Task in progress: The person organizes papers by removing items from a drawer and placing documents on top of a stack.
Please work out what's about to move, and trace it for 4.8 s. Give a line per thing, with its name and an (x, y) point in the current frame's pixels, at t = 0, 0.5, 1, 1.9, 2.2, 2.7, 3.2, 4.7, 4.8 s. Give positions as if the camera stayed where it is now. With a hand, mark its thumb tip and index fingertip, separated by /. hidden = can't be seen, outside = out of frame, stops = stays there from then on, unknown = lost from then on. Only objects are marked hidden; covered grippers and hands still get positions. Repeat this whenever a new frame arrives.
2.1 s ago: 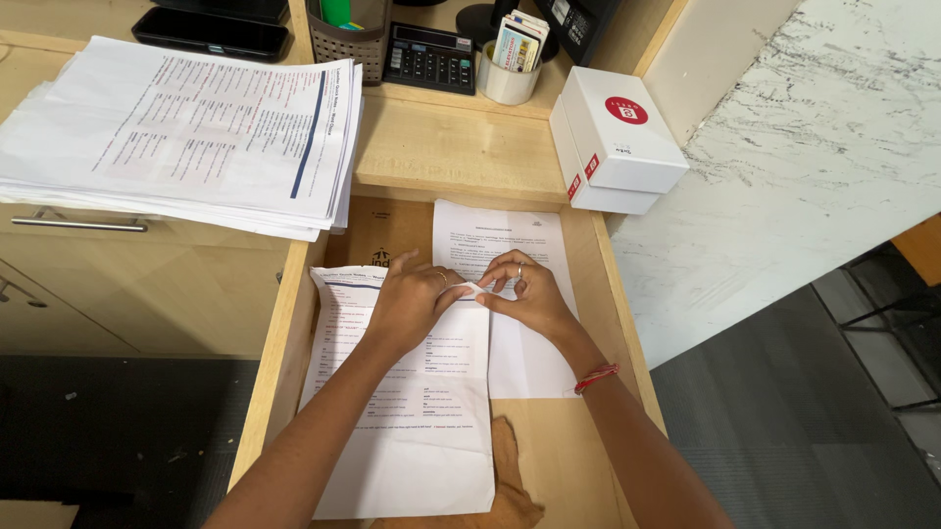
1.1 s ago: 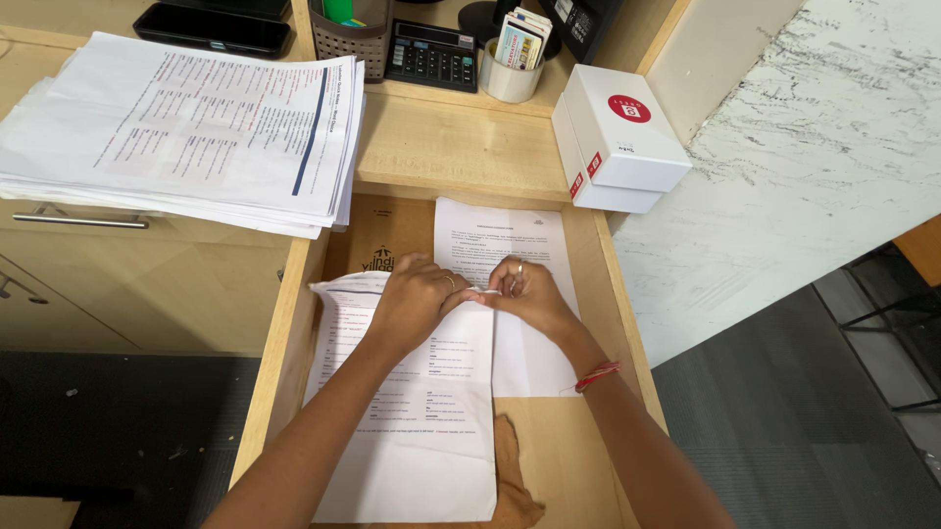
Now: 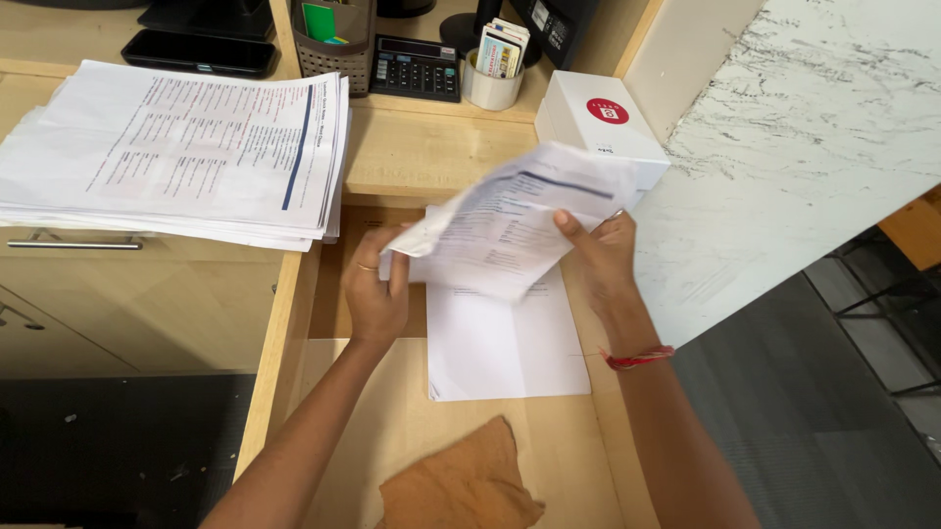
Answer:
creased printed sheet with blue stripe: (507, 228) (485, 268) (488, 322) (498, 299) (500, 298) (498, 298) (483, 306) stops
left hand: (403, 245)/(403, 229) (409, 244)/(395, 223) (426, 299)/(419, 299) (426, 308)/(425, 289) (428, 306)/(426, 287) (428, 303)/(424, 285) (455, 330)/(431, 276) (330, 227)/(330, 231) (288, 243)/(289, 230)
right hand: (559, 218)/(569, 193) (566, 220)/(579, 200) (537, 286)/(544, 263) (529, 300)/(528, 274) (528, 303)/(525, 279) (524, 311)/(526, 283) (519, 312)/(522, 280) (485, 267)/(489, 265) (443, 254)/(451, 255)

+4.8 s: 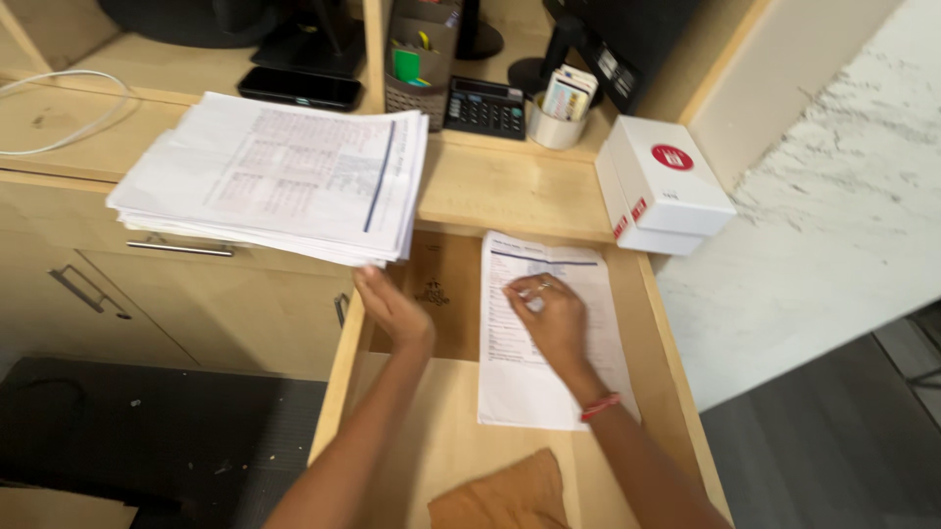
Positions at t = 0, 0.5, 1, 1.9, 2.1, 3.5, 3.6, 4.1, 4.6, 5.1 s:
printed sheet with blue stripe: (279, 170) (287, 177) (286, 184) (366, 211) (430, 269) (575, 267) (580, 264) (530, 350) (543, 336) (549, 335)
left hand: (369, 270)/(368, 258) (390, 313)/(413, 312) (385, 308)/(407, 314) (384, 296)/(403, 303) (418, 283)/(443, 286) (505, 301)/(501, 295) (507, 299)/(501, 295) (487, 322)/(482, 340) (480, 321)/(475, 321) (483, 335)/(483, 328)
right hand: (509, 291)/(516, 293) (383, 231)/(400, 255) (381, 240)/(400, 255) (496, 229)/(497, 229) (566, 244)/(563, 246) (607, 290)/(607, 272) (599, 293)/(606, 271) (570, 344)/(577, 334) (593, 319)/(608, 301) (616, 312)/(615, 285)

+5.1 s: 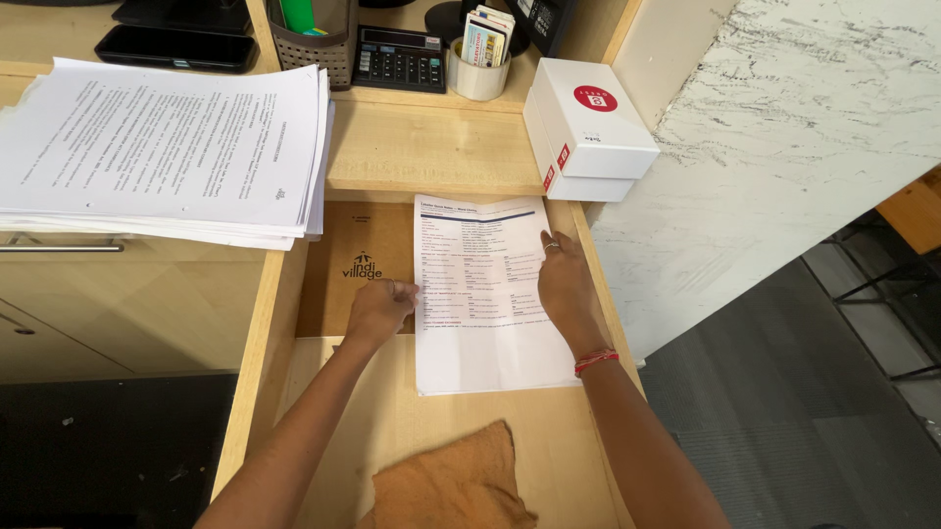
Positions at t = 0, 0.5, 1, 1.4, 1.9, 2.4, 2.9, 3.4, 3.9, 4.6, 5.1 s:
left hand: (415, 299)/(416, 291) (420, 300)/(416, 283) (451, 415)/(504, 334) (456, 399)/(504, 332) (423, 396)/(466, 325) (406, 389)/(396, 366) (426, 403)/(397, 388) (419, 403)/(404, 388) (415, 408)/(395, 388) (406, 403)/(394, 386) (450, 344)/(430, 294)
right hand: (549, 259)/(547, 231) (532, 280)/(530, 259) (521, 266)/(517, 262) (522, 269)/(517, 263) (477, 372)/(469, 338) (448, 401)/(448, 354) (456, 382)/(449, 364) (458, 380)/(449, 365) (453, 405)/(428, 365) (459, 398)/(430, 375) (476, 319)/(494, 281)

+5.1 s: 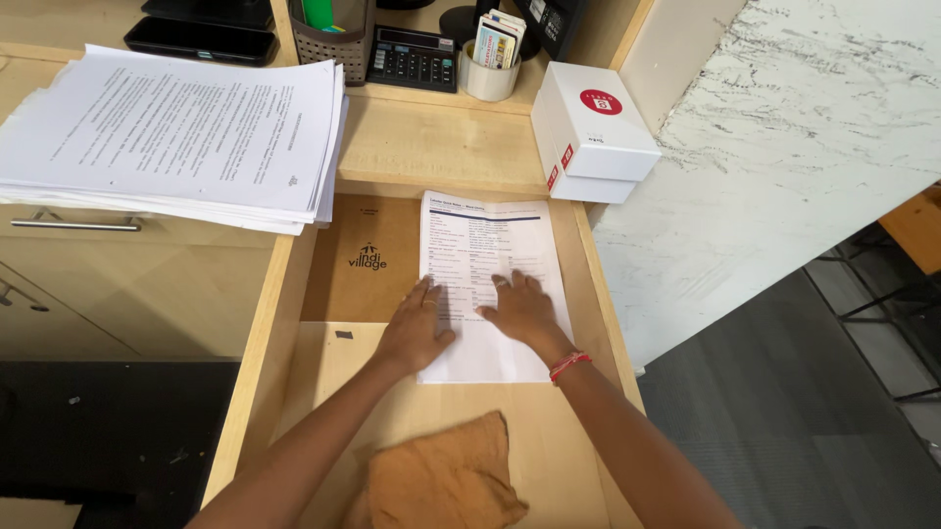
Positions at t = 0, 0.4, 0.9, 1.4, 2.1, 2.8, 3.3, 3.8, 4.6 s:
hole-punched text document: (174, 129) (174, 129) (174, 129) (174, 129) (174, 129) (154, 131) (327, 198) (463, 250) (512, 211)
left hand: (452, 334)/(435, 285) (479, 331)/(446, 284) (485, 340)/(448, 284) (382, 249)/(392, 256) (362, 251)/(387, 246) (335, 246)/(360, 247) (356, 242)/(375, 244) (345, 214)/(412, 217) (427, 242)/(428, 235)
right hand: (478, 312)/(498, 276) (478, 297)/(503, 267) (480, 294)/(517, 267) (469, 237)/(473, 233) (328, 191)/(359, 229) (322, 197)/(331, 213) (489, 177)/(486, 182) (612, 162)/(603, 169) (599, 165)/(635, 144)

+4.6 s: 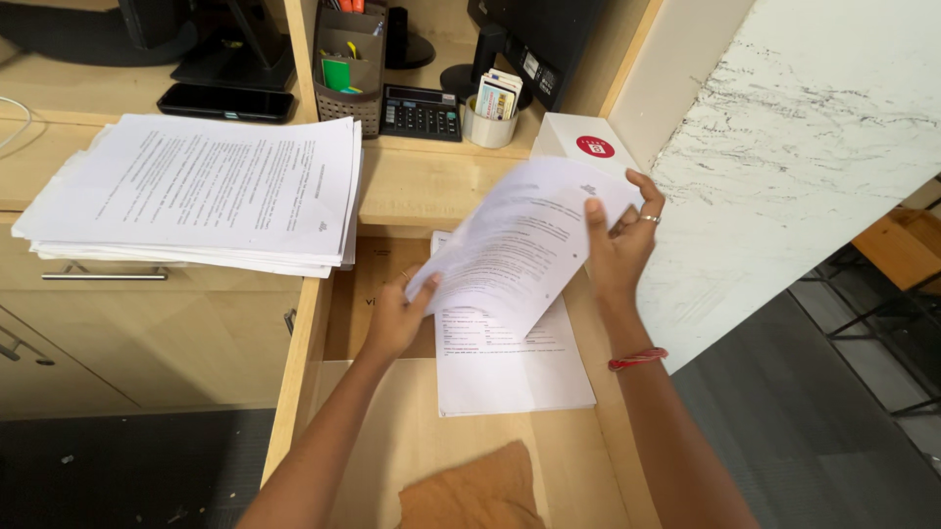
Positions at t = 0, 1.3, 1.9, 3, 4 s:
hole-punched text document: (518, 247) (494, 332) (502, 324) (494, 325) (494, 325)
left hand: (439, 278)/(438, 273) (430, 327)/(427, 326) (435, 340)/(425, 315) (439, 334)/(433, 324) (425, 298)/(429, 310)
right hand: (592, 203)/(622, 183) (548, 310)/(556, 288) (513, 323)/(515, 301) (490, 369)/(490, 315) (454, 323)/(453, 316)

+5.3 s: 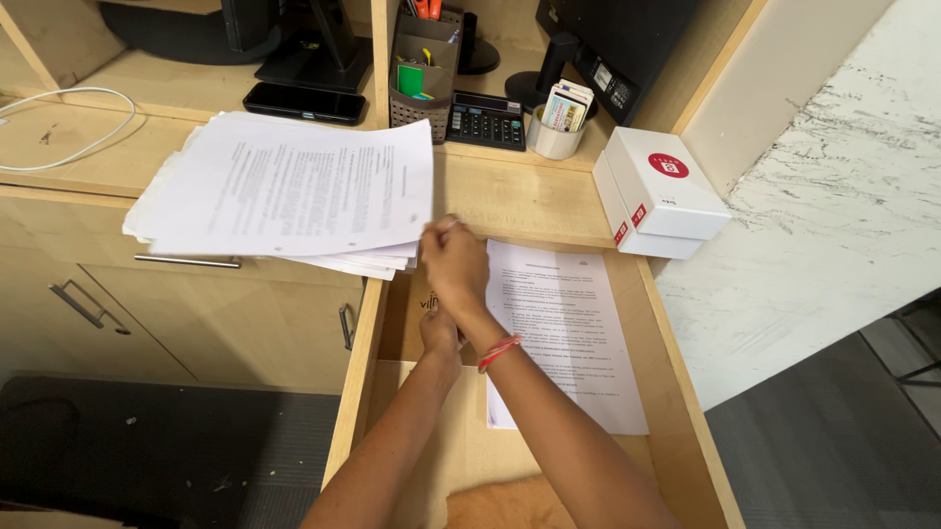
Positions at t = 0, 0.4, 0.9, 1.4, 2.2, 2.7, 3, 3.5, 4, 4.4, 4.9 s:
hole-punched text document: (291, 185) (448, 242) (567, 294) (563, 252) (560, 279) (543, 333) (544, 349) (549, 351) (552, 344) stops
left hand: (451, 296)/(460, 305) (457, 285)/(472, 288) (491, 286)/(505, 286) (489, 275)/(484, 268) (510, 296)/(496, 306) (489, 340)/(481, 340) (486, 340)/(476, 348) (486, 338)/(480, 337) (484, 337)/(478, 317) (492, 332)/(485, 306) (498, 336)/(494, 313)
right hand: (430, 230)/(429, 237) (599, 242)/(594, 242) (731, 232)/(727, 233) (670, 238)/(701, 223) (607, 289)/(615, 295) (588, 341)/(599, 331) (585, 351)/(601, 339) (594, 350)/(619, 312) (614, 346)/(619, 308) (602, 331)/(617, 294) (536, 366)/(556, 327)

